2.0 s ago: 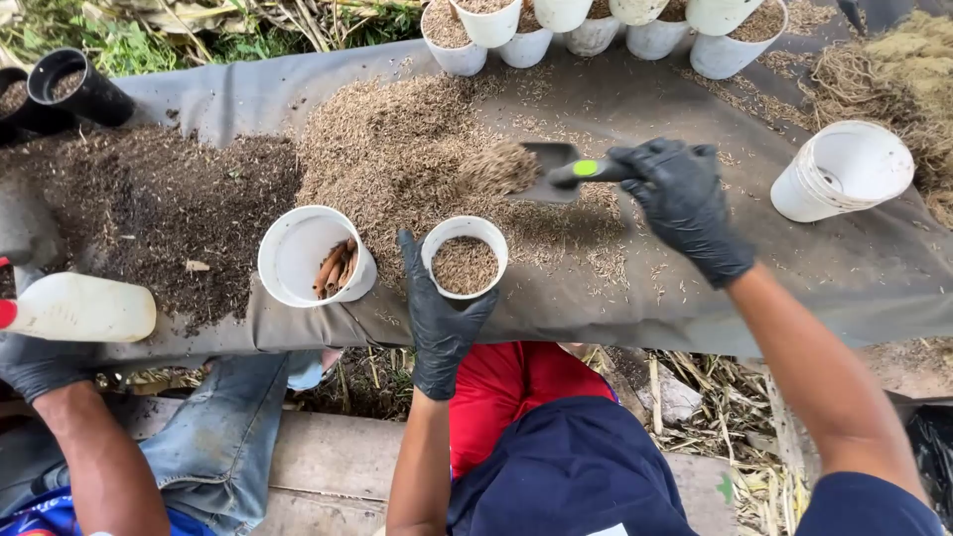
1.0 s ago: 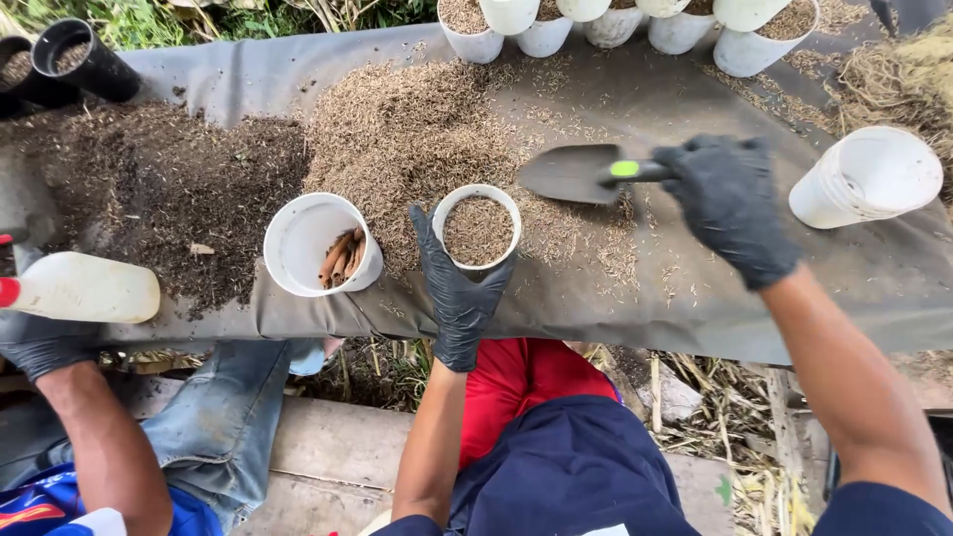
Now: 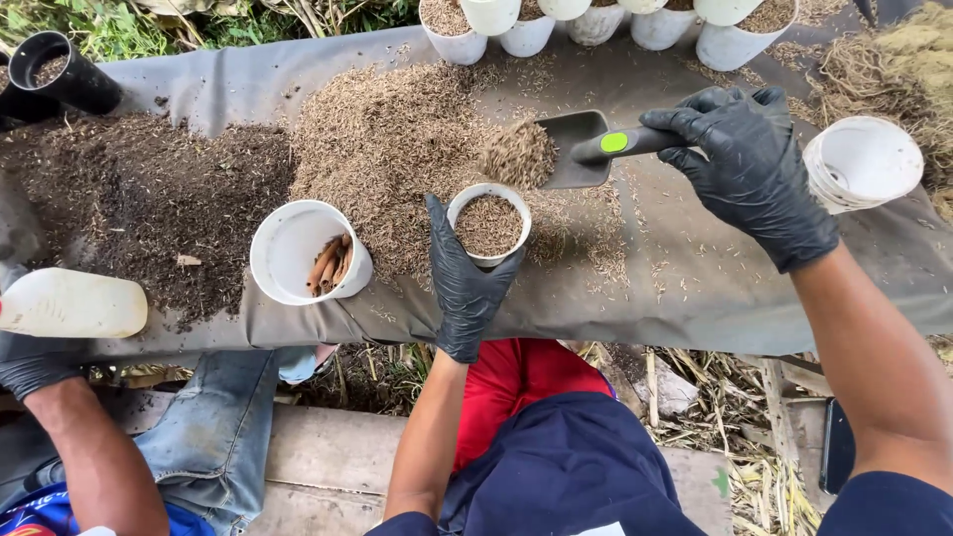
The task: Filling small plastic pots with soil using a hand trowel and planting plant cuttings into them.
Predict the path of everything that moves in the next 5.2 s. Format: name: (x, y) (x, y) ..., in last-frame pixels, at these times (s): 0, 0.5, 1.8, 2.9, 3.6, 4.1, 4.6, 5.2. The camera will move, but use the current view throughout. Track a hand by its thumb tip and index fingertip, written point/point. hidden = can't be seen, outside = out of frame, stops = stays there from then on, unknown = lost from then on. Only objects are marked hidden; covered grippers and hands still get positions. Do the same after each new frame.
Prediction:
grey hand trowel with green accents: (608, 144) (604, 154) (570, 154) (558, 167) stops
small white plastic pot of soil mix: (487, 226) (484, 221) (495, 217) (536, 248) stops
brown stick-like plant cutting: hidden hidden hidden hidden hidden (319, 241) (383, 258) (530, 244)
left hand: (523, 243)/(431, 202) (520, 234)/(422, 195) (527, 241)/(440, 183) (339, 304)/(301, 275) (349, 247)/(334, 279) (310, 255)/(320, 250) (379, 265)/(333, 243) (524, 239)/(518, 198)
right hand: (653, 149)/(649, 115) (655, 160)/(648, 124) (607, 172)/(610, 147) (645, 245)/(654, 212) (648, 246)/(650, 227) (649, 247)/(654, 230) stops

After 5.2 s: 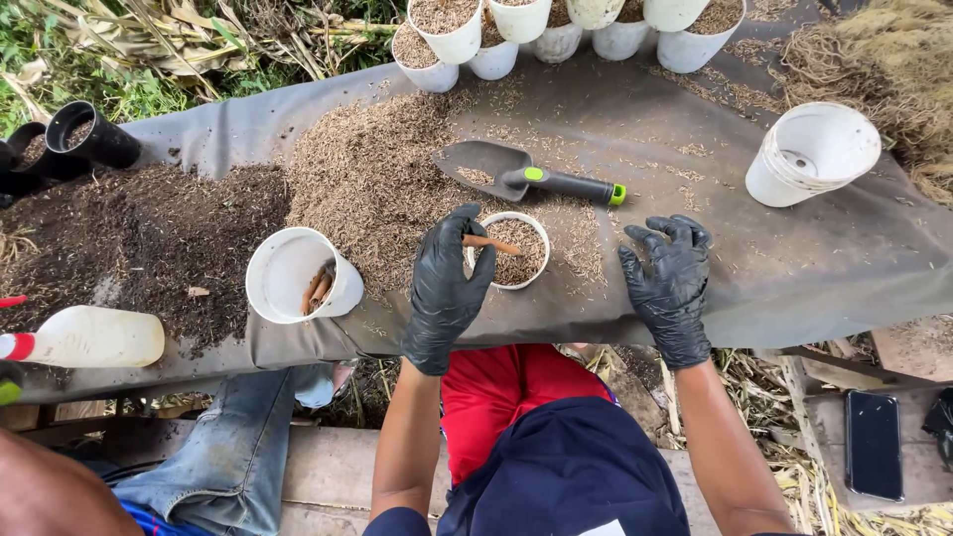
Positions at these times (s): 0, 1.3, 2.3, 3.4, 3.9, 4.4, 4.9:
brown stick-like plant cutting: (491, 244) hidden (514, 234) (505, 243) (507, 249) (510, 246) (510, 242)
left hand: (488, 240)/(474, 201) (506, 234)/(506, 210) (515, 266)/(456, 203) (536, 281)/(479, 213) stops
right hand: (623, 245)/(629, 228) (621, 247)/(627, 229) (483, 235)/(490, 219) (494, 248)/(507, 239) stops

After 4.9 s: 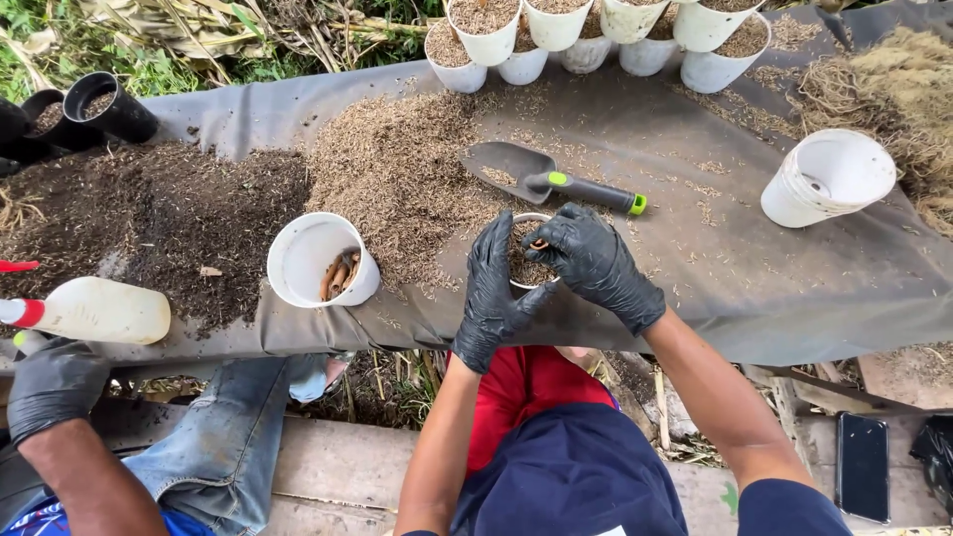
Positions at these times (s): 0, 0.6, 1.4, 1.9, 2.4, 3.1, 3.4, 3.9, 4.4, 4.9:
left hand: (559, 289)/(508, 216) (553, 304)/(532, 261) (548, 311)/(533, 270) (544, 306)/(527, 244) (541, 304)/(523, 238) (534, 300)/(525, 252) (529, 300)/(525, 256) (538, 306)/(538, 269) (541, 304)/(532, 263) (545, 307)/(533, 263)
right hand: (518, 255)/(534, 245) (542, 295)/(545, 267) (545, 291)/(548, 269) (548, 289)/(547, 248) (545, 290)/(544, 240) (545, 303)/(547, 259) (539, 305)/(545, 267) (540, 303)/(538, 275) (544, 286)/(535, 272) (538, 297)/(537, 264)

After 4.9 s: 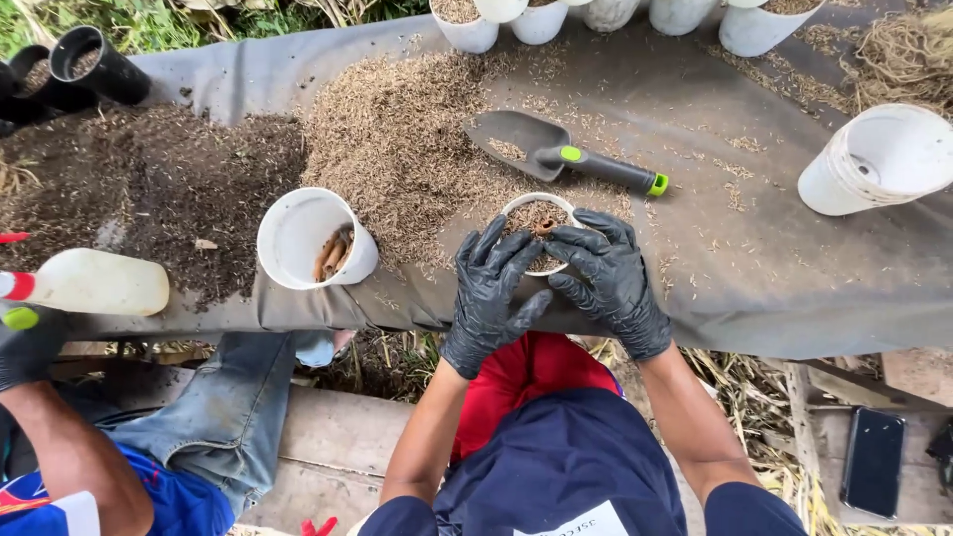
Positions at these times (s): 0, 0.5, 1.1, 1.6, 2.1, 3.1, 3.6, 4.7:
left hand: (552, 291)/(541, 244) (554, 292)/(541, 243) (552, 280)/(524, 227) (560, 263)/(524, 215) (549, 279)/(524, 230) (554, 277)/(531, 214) (544, 282)/(525, 230) (542, 280)/(539, 259)
right hand: (545, 281)/(546, 245) (545, 281)/(548, 239) (541, 245)/(551, 201) (528, 228)/(537, 215) (552, 253)/(551, 208) (547, 274)/(541, 216) (548, 275)/(546, 227) (539, 289)/(540, 260)

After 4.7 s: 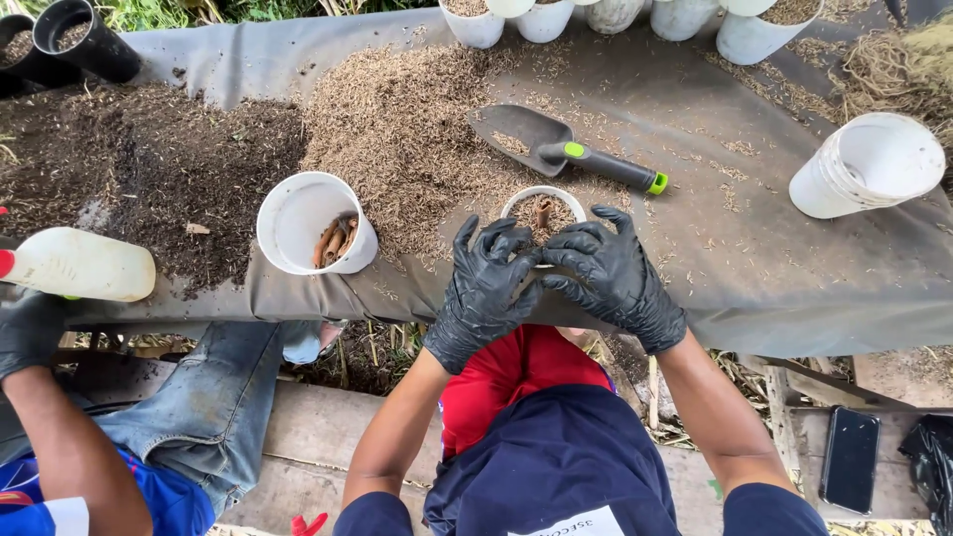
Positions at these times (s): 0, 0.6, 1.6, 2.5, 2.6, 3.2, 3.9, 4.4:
left hand: (545, 277)/(542, 257) (547, 282)/(547, 249) (545, 272)/(532, 212) (551, 271)/(537, 206) (554, 275)/(539, 206) (547, 277)/(533, 214) (550, 280)/(549, 234) (535, 274)/(528, 221)
right hand: (542, 285)/(544, 257) (546, 281)/(546, 243) (555, 264)/(554, 217) (556, 256)/(546, 209) (552, 257)/(532, 205) (564, 268)/(552, 222) (559, 270)/(545, 224) (603, 184)/(608, 151)

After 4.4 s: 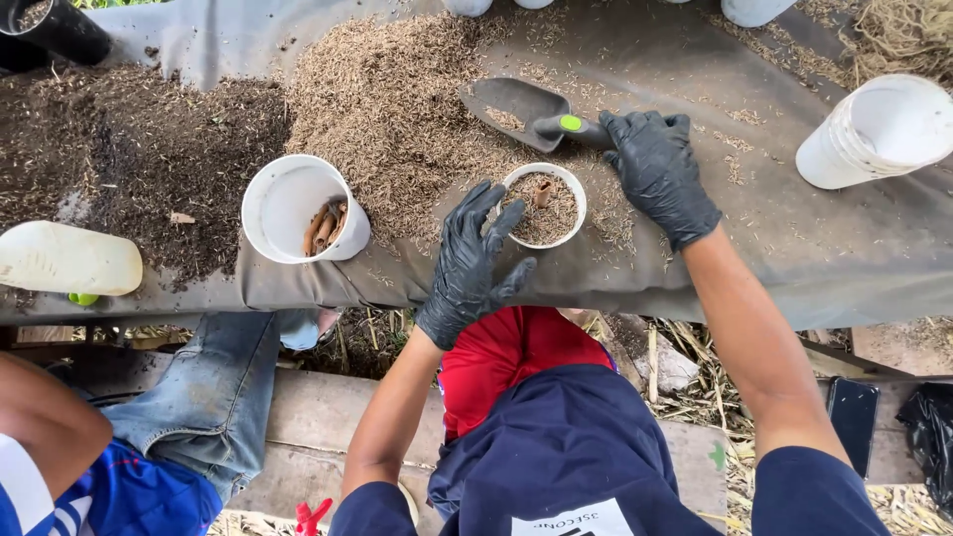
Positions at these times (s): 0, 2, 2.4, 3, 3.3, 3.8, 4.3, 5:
grey hand trowel with green accents: (567, 124) (679, 170) (731, 130) (519, 114) (558, 102) (641, 141) (643, 157) (670, 166)
small white plastic pot of soil mix: (542, 207) (542, 206) (545, 206) (526, 216) (489, 211) (500, 208) (509, 209) (535, 209)
left hand: (532, 256)/(524, 201) (547, 241)/(522, 205) (542, 245)/(518, 206) (532, 255)/(507, 242) (501, 250)/(475, 241) (510, 243)/(485, 226) (519, 245)/(491, 225) (532, 249)/(509, 226)
right hand: (602, 160)/(607, 125) (845, 98)/(868, 108) (804, 127)/(804, 87) (567, 123)/(563, 100) (611, 113)/(607, 86) (708, 145)/(701, 104) (717, 159)/(703, 121) (749, 165)/(731, 132)

